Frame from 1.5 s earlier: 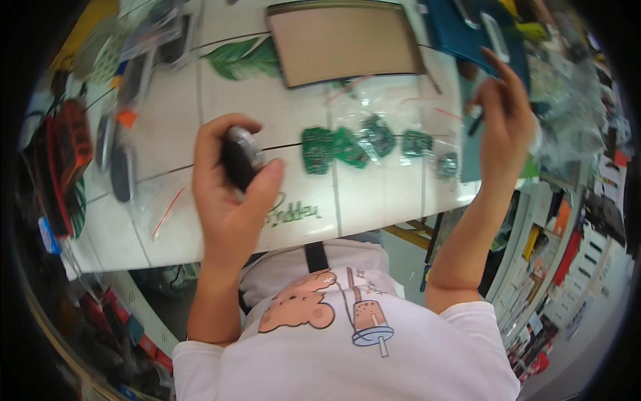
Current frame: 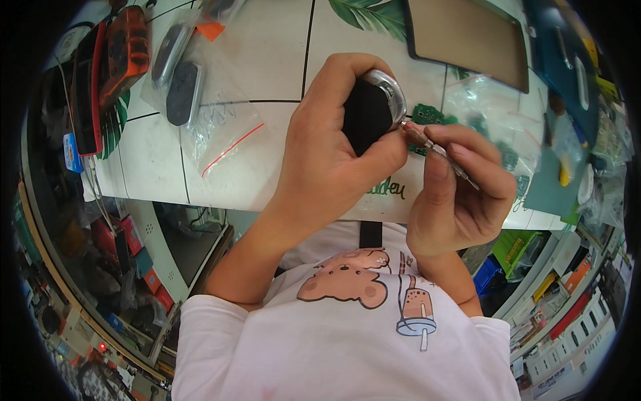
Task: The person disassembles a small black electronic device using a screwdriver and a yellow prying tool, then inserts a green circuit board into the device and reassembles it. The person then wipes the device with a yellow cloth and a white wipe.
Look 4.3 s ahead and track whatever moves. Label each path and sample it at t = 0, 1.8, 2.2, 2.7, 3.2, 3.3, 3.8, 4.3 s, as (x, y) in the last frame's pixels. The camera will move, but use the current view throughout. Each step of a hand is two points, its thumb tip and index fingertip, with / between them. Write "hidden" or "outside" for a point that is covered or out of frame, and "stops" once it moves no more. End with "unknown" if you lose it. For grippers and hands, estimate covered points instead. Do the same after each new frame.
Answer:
key fob body with silver trim: (375, 110) (368, 120) (363, 119) (368, 116) (377, 140) (376, 148) (393, 154) (327, 132)
black key fob back cover: (365, 116) (348, 114) (371, 138) (371, 132) (374, 152) (373, 158) hidden hidden
brass key blade with chrome head: (389, 90) (373, 114) (368, 112) (372, 99) (384, 113) (384, 122) hidden hidden
small silver metal tool: (441, 152) (435, 167) (433, 163) (410, 146) (424, 154) (423, 156) (435, 190) (420, 172)
left hand: (396, 138)/(380, 80) (366, 125)/(378, 107) (363, 122)/(372, 103) (354, 112)/(375, 86) (368, 126)/(381, 94) (365, 135)/(376, 106) (328, 144)/(354, 120) (294, 129)/(312, 107)
right hand: (412, 156)/(460, 146) (404, 167)/(448, 158) (405, 166)/(449, 154) (394, 159)/(400, 133) (376, 160)/(384, 147) (378, 164)/(387, 148) (389, 167)/(408, 143) (424, 180)/(413, 143)

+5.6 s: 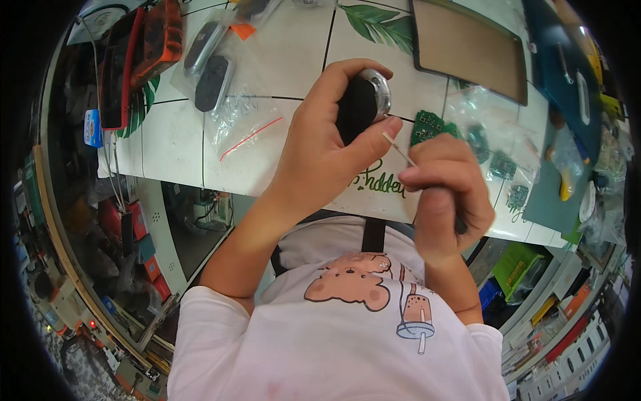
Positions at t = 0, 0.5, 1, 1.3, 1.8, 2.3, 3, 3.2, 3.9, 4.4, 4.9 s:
key fob body with silver trim: (364, 104) (374, 110) (374, 111) (375, 112) (373, 115) (369, 112) (359, 117) (360, 117) (394, 129) (398, 137) (316, 111)
black key fob back cover: (356, 108) (366, 114) (365, 114) (366, 115) (365, 119) (352, 105) (342, 108) (344, 107) (390, 132) (393, 141) (311, 115)
brass key blade with chrome head: (380, 89) (390, 93) (390, 95) (391, 97) (388, 99) (374, 105) (368, 110) (370, 110) (408, 116) (412, 127) (415, 82)
thin black-handled screwdriver: (439, 190) (427, 181) (424, 183) (421, 184) (416, 186) (407, 190) (402, 198) (403, 198) (461, 130) (459, 137) (495, 147)
left hand: (393, 128)/(383, 75) (398, 129)/(385, 80) (394, 132)/(384, 82) (391, 132)/(384, 84) (385, 136)/(384, 90) (361, 113)/(376, 98) (364, 115)/(364, 113) (363, 110)/(365, 109) (385, 140)/(400, 97) (388, 145)/(404, 107) (343, 133)/(325, 82)
right hand: (404, 193)/(428, 150) (405, 176)/(433, 165) (402, 179)/(428, 166) (399, 183)/(423, 169) (395, 184)/(415, 172) (384, 189)/(404, 179) (370, 198)/(399, 188) (371, 196)/(403, 186) (418, 137)/(423, 123) (422, 144)/(423, 135) (448, 119)/(451, 104)

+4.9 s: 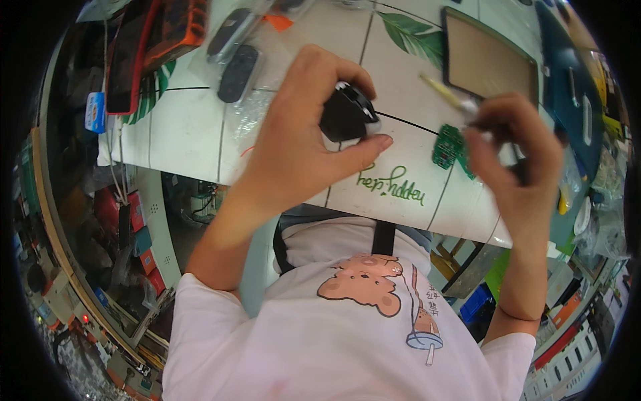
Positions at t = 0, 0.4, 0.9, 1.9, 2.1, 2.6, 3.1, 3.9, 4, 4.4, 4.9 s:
key fob body with silver trim: (350, 113) (339, 118) (342, 123) (298, 120) (318, 115) (346, 118) (387, 138) (400, 159) (402, 160) (400, 161) (397, 162)
black key fob back cover: (345, 116) (331, 118) (359, 122) (308, 116) (332, 113) (347, 117) (382, 140) (396, 164) stops
brass key blade with chrome head: (453, 98) (381, 91) stops
thin black-handled screwdriver: (516, 165) (506, 165) (564, 143) (544, 140) stops
yellow-handled prying tool: (564, 200) (564, 200) (581, 209) (597, 218) (610, 184) (615, 213) (489, 203) (475, 197) (475, 198) (472, 199) (468, 204)
small crumpled clear plastic bag: (571, 170) (571, 170) (592, 182) (613, 196) (624, 172) (585, 108) stops
left hand: (373, 138)/(364, 86) (380, 161)/(372, 62) (379, 143)/(368, 92) (345, 144)/(315, 74) (359, 139)/(332, 71) (380, 144)/(364, 77) (387, 155)/(395, 104) (380, 169)/(402, 137) (382, 166)/(403, 136) (383, 165)/(400, 137) (384, 163)/(396, 139)
right hand: (473, 135)/(478, 121) (474, 140)/(489, 116) (556, 163)/(554, 147) (606, 215)/(598, 213) (615, 190)/(610, 183) (617, 211)/(618, 202) (482, 202)/(502, 185) (455, 195)/(467, 181) (452, 194)/(465, 181) (447, 203)/(463, 183) (443, 204)/(461, 184)

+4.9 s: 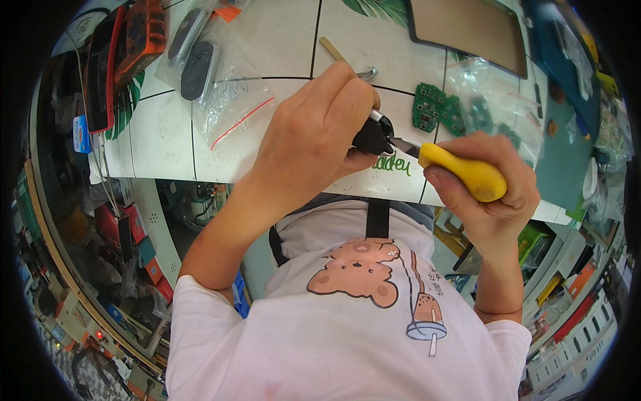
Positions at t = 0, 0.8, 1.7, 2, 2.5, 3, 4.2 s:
key fob body with silver trim: (375, 133) (377, 134) (362, 130) (361, 137) stops
black key fob back cover: (371, 138) (373, 138) (295, 121) (304, 114) (314, 105) hidden (291, 106)
yellow-handled prying tool: (458, 168) (458, 168) (415, 104) (407, 107) (571, 189) (550, 166) (545, 167)
green circuit board with coin battery: (428, 106) (428, 106) (428, 106) (428, 106) (428, 106) (428, 106) (434, 183)
left hand: (361, 137)/(364, 106) (370, 132)/(370, 104) (308, 100)/(343, 85) (319, 114)/(321, 89) (300, 148)/(299, 95) (343, 173)/(357, 99) (407, 234)/(419, 139)
right hand: (429, 171)/(444, 145) (426, 178)/(438, 151) (399, 121)/(406, 85) (413, 122)/(414, 92) (562, 187)/(575, 181) (545, 173)/(562, 160) (469, 223)/(395, 136)

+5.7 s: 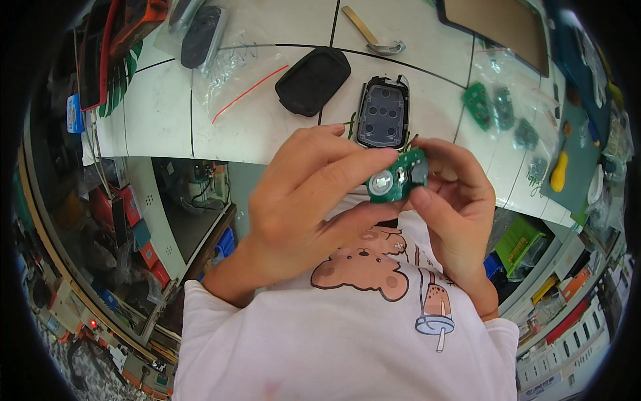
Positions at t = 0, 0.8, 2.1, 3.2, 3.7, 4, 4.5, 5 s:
green circuit board with coin battery: (398, 176) (404, 116) (388, 120) stops
left hand: (380, 217)/(394, 155) (365, 163)/(359, 100) (362, 153)/(361, 107) (360, 153)/(361, 107) (367, 149)/(378, 117) (363, 152)/(373, 118) stops
right hand: (416, 198)/(422, 139) (425, 135)/(423, 92) (411, 135)/(410, 99) (400, 150)/(402, 115) (403, 146)/(405, 111) (415, 132)/(403, 98) (414, 132)/(396, 101) (423, 135)/(426, 97)

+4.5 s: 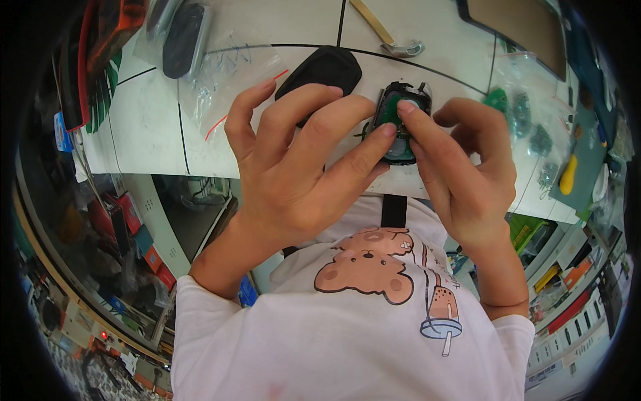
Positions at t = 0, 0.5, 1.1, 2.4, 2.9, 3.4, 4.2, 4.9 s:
key fob body with silver trim: (400, 123) (402, 123) (400, 124) (404, 134) (384, 135) (386, 138) (432, 146) (471, 119)
black key fob back cover: (322, 78) (322, 78) (317, 85) (506, 170) (415, 143) (400, 137) (419, 158) (453, 135)
green circuit board with coin battery: (399, 125) (403, 125) (401, 126) (406, 136) (378, 131) hidden hidden hidden
left hand: (370, 165)/(387, 129) (370, 163)/(388, 128) (327, 124)/(292, 42) (353, 123)/(416, 99) (360, 168)/(373, 96) (363, 167)/(364, 106) (417, 177)/(427, 128) (456, 144)/(447, 96)
right hand: (427, 140)/(410, 109) (437, 143)/(444, 105) (441, 176)/(469, 130) (534, 188)/(489, 137) (422, 172)/(435, 118) (411, 167)/(414, 112) (450, 182)/(461, 143) (490, 168)/(495, 114)

